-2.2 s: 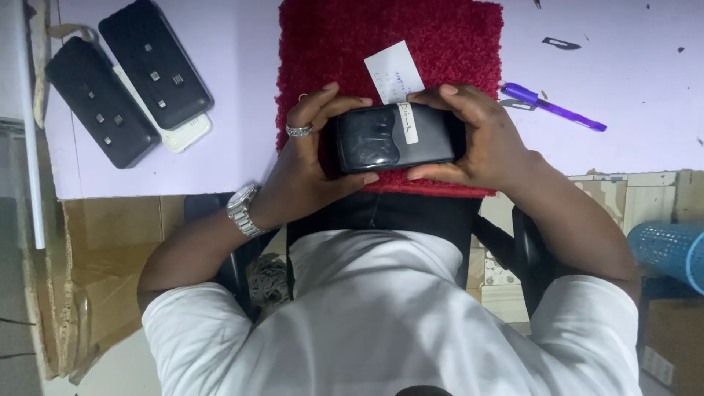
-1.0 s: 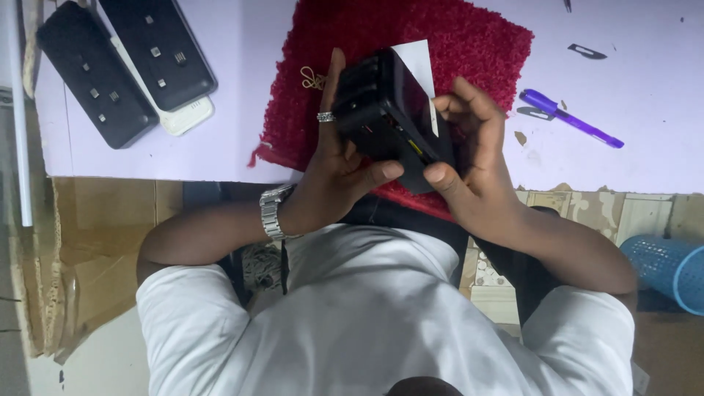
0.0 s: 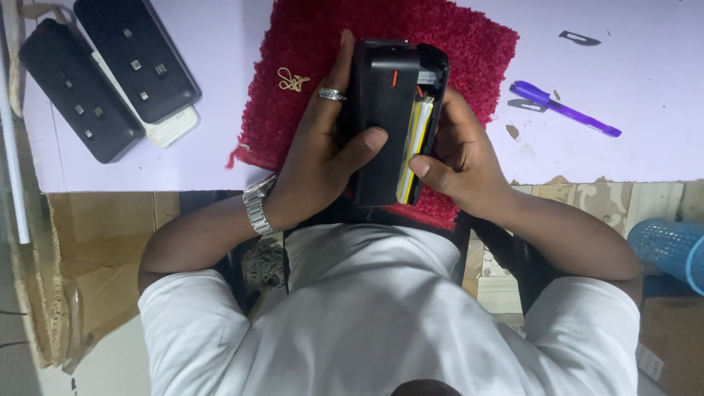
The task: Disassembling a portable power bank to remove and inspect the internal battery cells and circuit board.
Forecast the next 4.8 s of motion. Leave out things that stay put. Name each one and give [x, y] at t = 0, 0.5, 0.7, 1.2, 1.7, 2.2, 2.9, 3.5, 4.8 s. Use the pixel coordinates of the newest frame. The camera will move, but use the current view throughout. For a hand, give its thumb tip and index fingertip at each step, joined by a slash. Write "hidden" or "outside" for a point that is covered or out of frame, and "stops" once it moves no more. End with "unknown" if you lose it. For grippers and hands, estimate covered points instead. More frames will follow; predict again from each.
black power bank housing with circuit board: [383, 123] [382, 115] [383, 111] [379, 102] [368, 100] [364, 96] [346, 95] [337, 109] [342, 114]
black power bank lid: [432, 119] [442, 115] [445, 113] [444, 107] [445, 107] [458, 97] [464, 83] [458, 89] [460, 112]
silver and yellow battery pack: [415, 150] [416, 143] [415, 140] [411, 136] [410, 132] [426, 123] [431, 119] [428, 129] [428, 148]
gray slotted plastic insert: [427, 77] [435, 72] [439, 70] [434, 61] [435, 58] [440, 50] [434, 43] [425, 64] [436, 97]
left hand: [384, 130]/[344, 35] [381, 125]/[349, 28] [381, 119]/[353, 26] [374, 114]/[349, 17] [367, 104]/[378, 43] [351, 77]/[365, 58] [309, 73]/[340, 73] [332, 108]/[330, 65] [336, 136]/[307, 49]
right hand: [415, 162]/[413, 92] [418, 155]/[416, 91] [417, 154]/[419, 86] [416, 153]/[427, 83] [422, 146]/[429, 85] [444, 137]/[437, 79] [467, 108]/[443, 78] [474, 110]/[436, 104] [444, 181]/[440, 101]

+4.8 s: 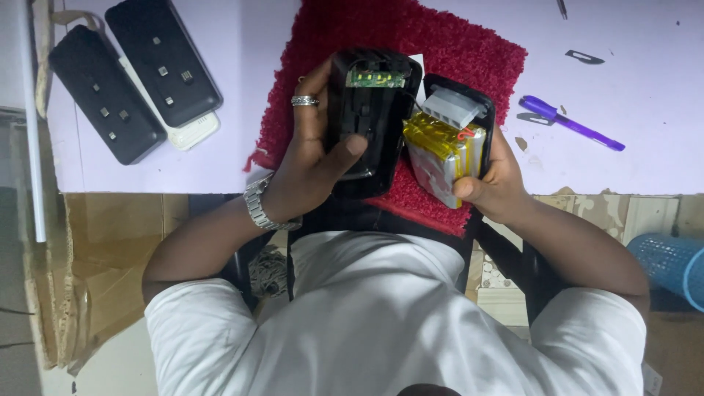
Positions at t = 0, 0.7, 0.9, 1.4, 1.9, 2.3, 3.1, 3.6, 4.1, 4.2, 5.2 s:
black power bank housing with circuit board: [371, 121] [374, 126] [375, 124] [392, 131] [392, 131] [392, 131] [392, 131] [390, 102] [385, 87] [384, 85] [371, 93]
black power bank lid: [475, 123] [485, 104] [486, 99] [484, 82] [476, 74] [472, 82] [471, 82] [474, 99] [472, 134] [469, 136] [445, 138]
silver and yellow battery pack: [443, 156] [455, 154] [456, 150] [463, 137] [467, 129] [463, 141] [476, 136] [452, 146] [437, 154] [435, 154] [420, 150]
red fuzzy mat: [391, 108] [391, 108] [391, 108] [393, 104] [398, 120] [404, 114] stops
tan rubber band: [307, 83] [307, 83] [307, 83] [306, 107] [318, 106] [328, 105] [319, 102] stops
gray slotted plastic insert: [452, 108] [461, 88] [460, 82] [463, 63] [461, 61] [454, 69] [467, 75] [471, 80] [473, 90] [471, 89] [449, 84]
left hand: [361, 142]/[334, 60] [354, 122]/[344, 62] [362, 124]/[340, 54] [318, 205]/[308, 120] [349, 166]/[341, 178] [320, 100]/[321, 102] [378, 161]/[376, 115] [362, 176]/[379, 154] [376, 164]/[368, 159] [396, 197]/[384, 160] [423, 214]/[426, 162]
right hand: [459, 189]/[455, 112] [500, 151]/[444, 104] [497, 139]/[442, 101] [504, 119]/[453, 101] [507, 105]/[473, 120] [504, 116]/[497, 67] [510, 106]/[488, 78] [486, 142]/[506, 57] [462, 172]/[499, 70] [456, 175]/[493, 75] [433, 215]/[452, 108]

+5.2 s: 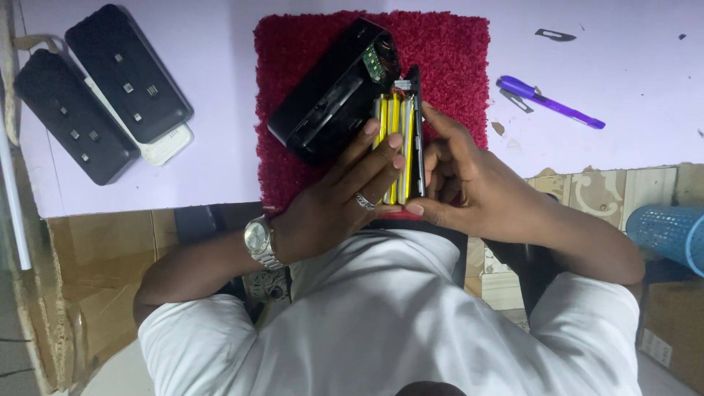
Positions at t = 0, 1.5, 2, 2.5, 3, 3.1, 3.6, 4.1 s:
black power bank lid: [418, 134] [427, 134] [430, 132] [434, 131] [452, 112] [454, 111] [470, 92] [452, 68]
left hand: [406, 210]/[401, 161] [395, 202]/[402, 163] [393, 195]/[404, 160] [393, 199]/[404, 161] [394, 201]/[402, 160] [395, 203]/[402, 159] [396, 202]/[400, 162] [405, 206]/[401, 160]
right hand: [414, 212]/[422, 104] [438, 199]/[421, 105] [445, 196]/[423, 103] [460, 190]/[433, 109] [502, 166]/[463, 95] [503, 164]/[469, 96] [514, 127]/[506, 56] [486, 96]/[486, 56]

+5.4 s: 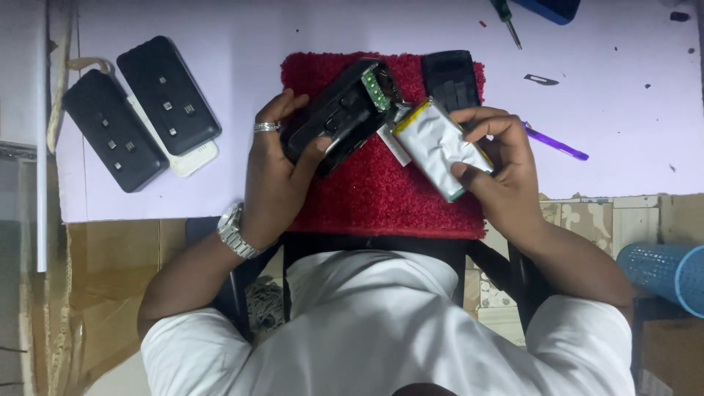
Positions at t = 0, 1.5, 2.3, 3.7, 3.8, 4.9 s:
black power bank housing with circuit board: [339, 117] [358, 131] [354, 128] [338, 132] [342, 144] [351, 133]
silver and yellow battery pack: [442, 150] [407, 168] [415, 177] [427, 158] [427, 150] [423, 150]
left hand: [325, 137]/[288, 92] [377, 204]/[344, 148] [344, 153]/[321, 102] [346, 103]/[344, 71] [342, 103]/[332, 70] [386, 173]/[373, 158]
right hand: [453, 162]/[472, 141] [389, 207]/[379, 201] [402, 226]/[432, 144] [432, 172]/[457, 129] [432, 175]/[459, 122] [426, 179]/[450, 115]

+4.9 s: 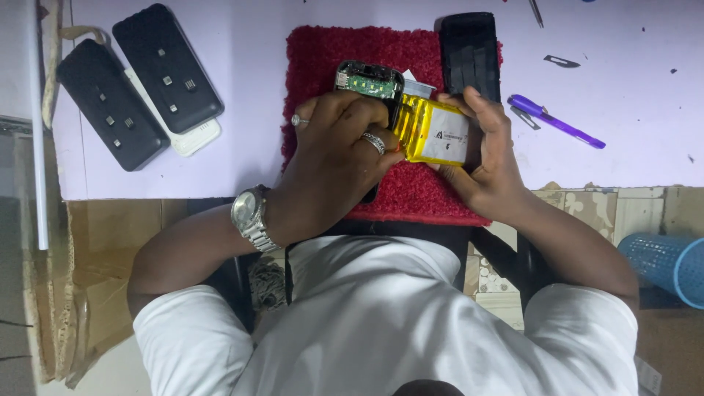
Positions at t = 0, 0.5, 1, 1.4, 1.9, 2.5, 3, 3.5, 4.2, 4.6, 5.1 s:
black power bank housing with circuit board: [366, 110] [363, 102] [362, 149] [362, 149] [362, 149] [362, 149] [362, 149] [356, 144] [356, 163] [391, 165] [384, 189]
silver and yellow battery pack: [437, 132] [432, 135] [431, 133] [431, 132] [433, 129] [431, 127] [431, 128] [431, 128] [435, 143] [458, 152] [449, 171]
left hand: [397, 156]/[384, 139] [370, 148]/[392, 135] [372, 144]/[380, 140] [379, 147]/[377, 147] [377, 123]/[375, 121] [371, 127]/[363, 124] [368, 107]/[382, 106] [368, 92]/[362, 75] [365, 94]/[377, 86] [366, 106]/[377, 86] [363, 138]/[383, 124]
right hand: [437, 163]/[468, 95] [436, 164]/[463, 96] [439, 165]/[466, 91] [439, 164]/[465, 92] [433, 162]/[469, 87] [429, 163]/[466, 86] [430, 161]/[469, 85] [430, 163]/[471, 86] [434, 177]/[475, 92] [460, 185]/[481, 101] [450, 202]/[464, 135]

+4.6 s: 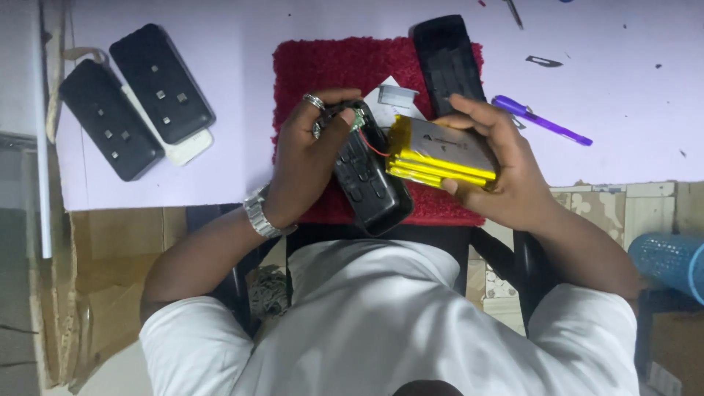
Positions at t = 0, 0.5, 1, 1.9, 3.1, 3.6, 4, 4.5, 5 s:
black power bank housing with circuit board: [365, 168] [358, 191] [350, 187] [327, 157] [356, 132] [351, 119] [353, 114] [370, 112] [360, 115]
silver and yellow battery pack: [440, 154] [434, 173] [449, 191] [415, 194] [408, 178] [399, 186] [395, 176] [400, 178] [400, 178]
left hand: [349, 114]/[358, 95] [345, 145]/[367, 130] [357, 169]/[362, 119] [378, 231]/[313, 151] [366, 190]/[343, 130] [352, 168]/[338, 131] [355, 168]/[332, 111] [350, 166]/[318, 120] [352, 172]/[326, 117]
right hand: [444, 186]/[458, 103] [438, 203]/[445, 137] [459, 228]/[466, 142] [417, 230]/[431, 169] [422, 208]/[412, 154] [413, 223]/[406, 152] [408, 227]/[411, 131] [454, 209]/[466, 172] [403, 145]/[399, 132]

